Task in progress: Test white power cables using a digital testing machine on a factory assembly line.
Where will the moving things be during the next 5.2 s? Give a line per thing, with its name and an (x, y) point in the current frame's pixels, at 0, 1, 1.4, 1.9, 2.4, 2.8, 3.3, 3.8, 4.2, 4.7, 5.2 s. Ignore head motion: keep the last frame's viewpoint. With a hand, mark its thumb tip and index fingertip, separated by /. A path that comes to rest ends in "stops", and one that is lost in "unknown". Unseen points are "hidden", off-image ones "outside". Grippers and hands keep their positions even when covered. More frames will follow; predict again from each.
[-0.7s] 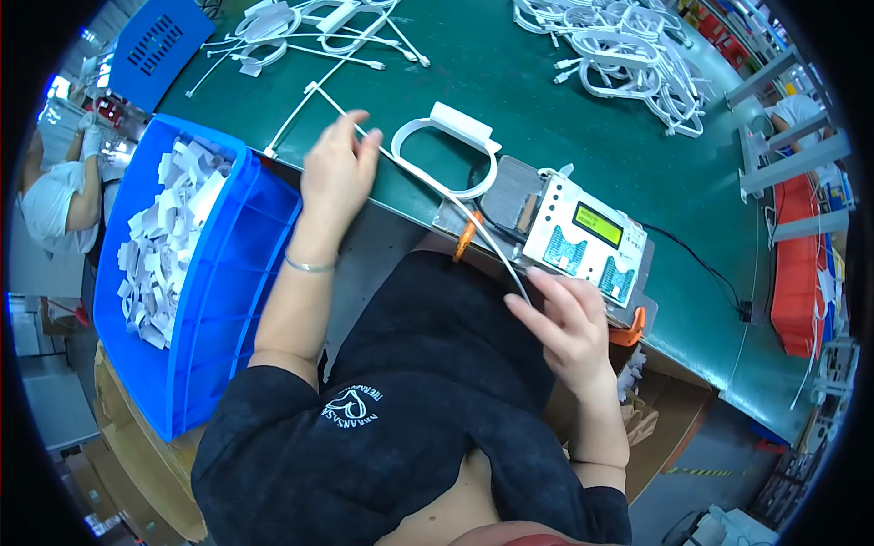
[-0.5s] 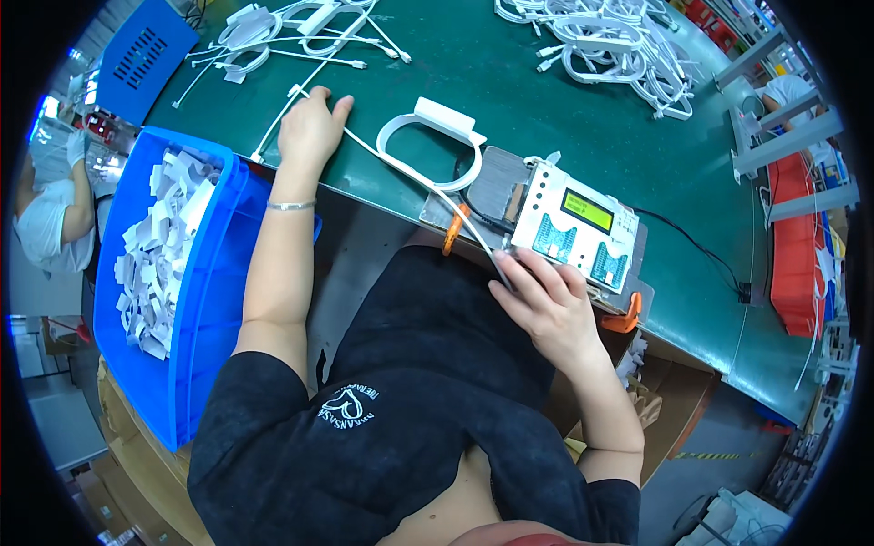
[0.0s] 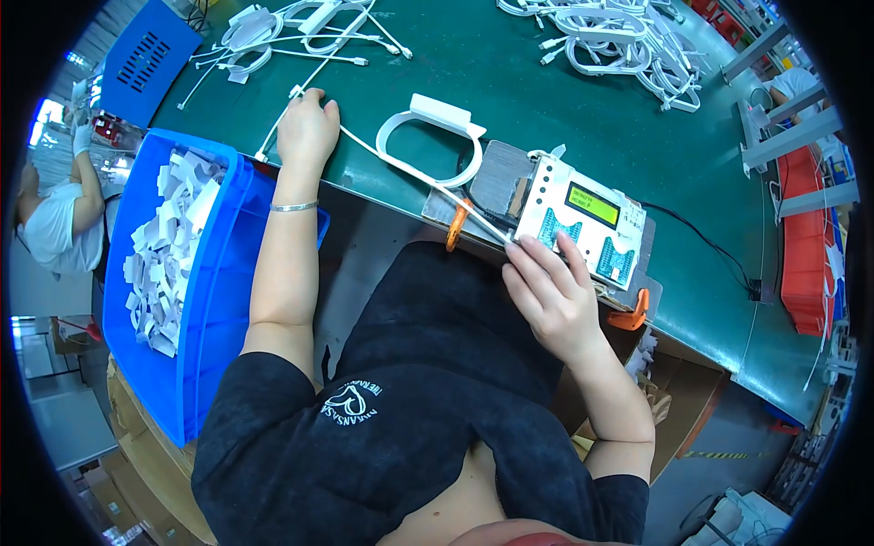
coiled white cable with paper sleeve: (430, 143) (484, 292) (511, 314) (516, 314) (519, 313) (518, 306) (515, 303) (564, 272) (534, 57) (591, 87) (585, 107)
left hand: (330, 101)/(317, 95) (433, 183)/(439, 154) (524, 283)/(505, 274) (529, 277)/(505, 271) (528, 285)/(506, 274) (526, 268)/(519, 250) (532, 265)/(527, 255) (371, 76)/(404, 43) (538, 40)/(546, 45) (535, 57)/(539, 59) (557, 58)/(560, 63)
right hand: (524, 286)/(514, 271) (662, 376)/(633, 364) (596, 296)/(574, 319) (605, 293)/(578, 314) (602, 292)/(571, 310) (596, 296)/(566, 313) (586, 296)/(563, 314) (783, 410)/(775, 388) (657, 165)/(662, 123) (655, 118)/(630, 112) (650, 124)/(626, 127)

